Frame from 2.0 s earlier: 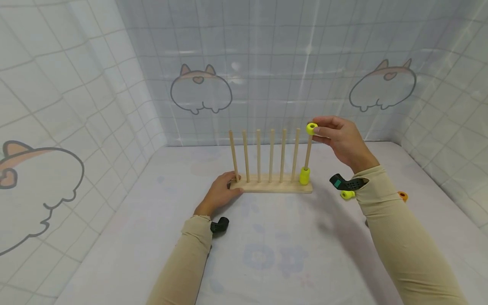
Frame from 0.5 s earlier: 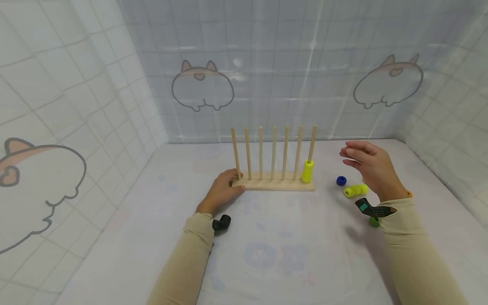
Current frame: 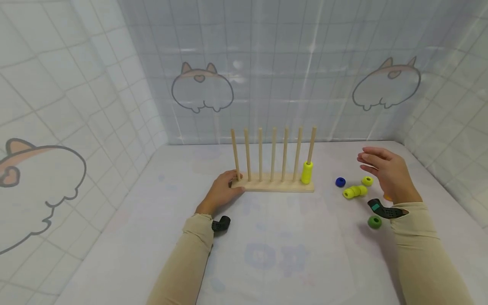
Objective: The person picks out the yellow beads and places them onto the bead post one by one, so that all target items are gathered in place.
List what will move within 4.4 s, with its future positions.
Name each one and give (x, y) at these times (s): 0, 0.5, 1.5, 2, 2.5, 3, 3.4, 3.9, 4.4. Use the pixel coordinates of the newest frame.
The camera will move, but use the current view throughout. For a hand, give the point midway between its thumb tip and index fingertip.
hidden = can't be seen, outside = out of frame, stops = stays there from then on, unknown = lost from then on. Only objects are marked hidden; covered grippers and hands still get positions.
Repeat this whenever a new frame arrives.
right hand: (359, 152) (368, 159) (367, 174) (363, 176) (362, 180) (363, 182) (363, 182) (362, 180) (366, 174)

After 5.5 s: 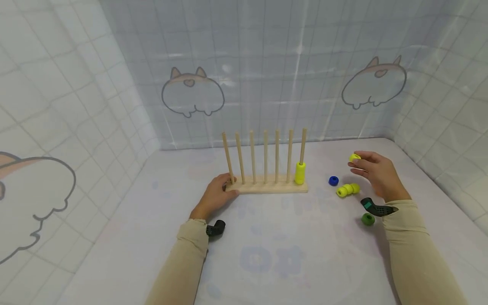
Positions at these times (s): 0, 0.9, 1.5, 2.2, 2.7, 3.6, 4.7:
yellow bead: (355, 158) (344, 155) (337, 153) (329, 143) (324, 139) (319, 127) (310, 122)
right hand: (350, 157) (339, 155) (330, 152) (322, 141) (317, 137) (311, 125) (302, 119)

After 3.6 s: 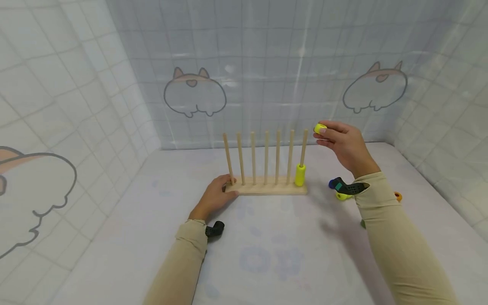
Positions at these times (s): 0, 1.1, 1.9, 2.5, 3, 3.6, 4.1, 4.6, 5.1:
yellow bead: (320, 129) (312, 124) (307, 125) (307, 127) (307, 128) (306, 132) (302, 163) stops
right hand: (312, 127) (304, 121) (299, 123) (299, 125) (298, 126) (300, 125) (302, 124) (317, 138) (333, 151)

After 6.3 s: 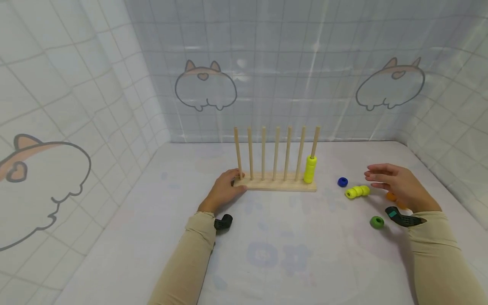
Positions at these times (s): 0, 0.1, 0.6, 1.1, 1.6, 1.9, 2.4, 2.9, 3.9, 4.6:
yellow bead: (365, 191) (365, 191) (365, 191) (364, 191) (364, 190) (363, 191) (364, 188) (368, 185) (366, 173) (366, 167)
right hand: (366, 172) (367, 175) (363, 183) (358, 190) (357, 192) (357, 192) (358, 191) (365, 185) (363, 172) (361, 165)

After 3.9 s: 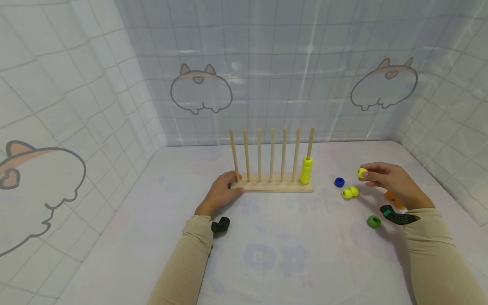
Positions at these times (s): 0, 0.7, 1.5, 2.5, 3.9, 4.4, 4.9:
yellow bead: (362, 173) (362, 167) (362, 160) (348, 144) (328, 122) (321, 123) (317, 124)
right hand: (358, 172) (357, 165) (356, 157) (341, 140) (322, 119) (314, 119) (309, 121)

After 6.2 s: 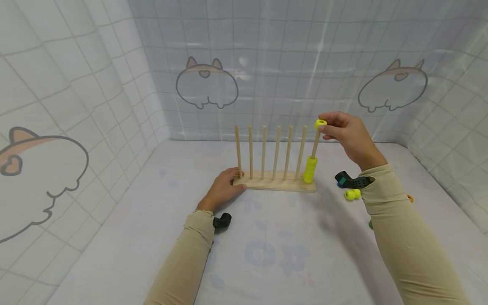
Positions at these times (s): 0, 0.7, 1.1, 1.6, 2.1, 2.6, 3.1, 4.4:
yellow bead: (320, 125) (319, 127) (318, 129) (313, 155) stops
right hand: (313, 122) (312, 124) (313, 124) (315, 123) (324, 131) (339, 151) (347, 165) (353, 189)

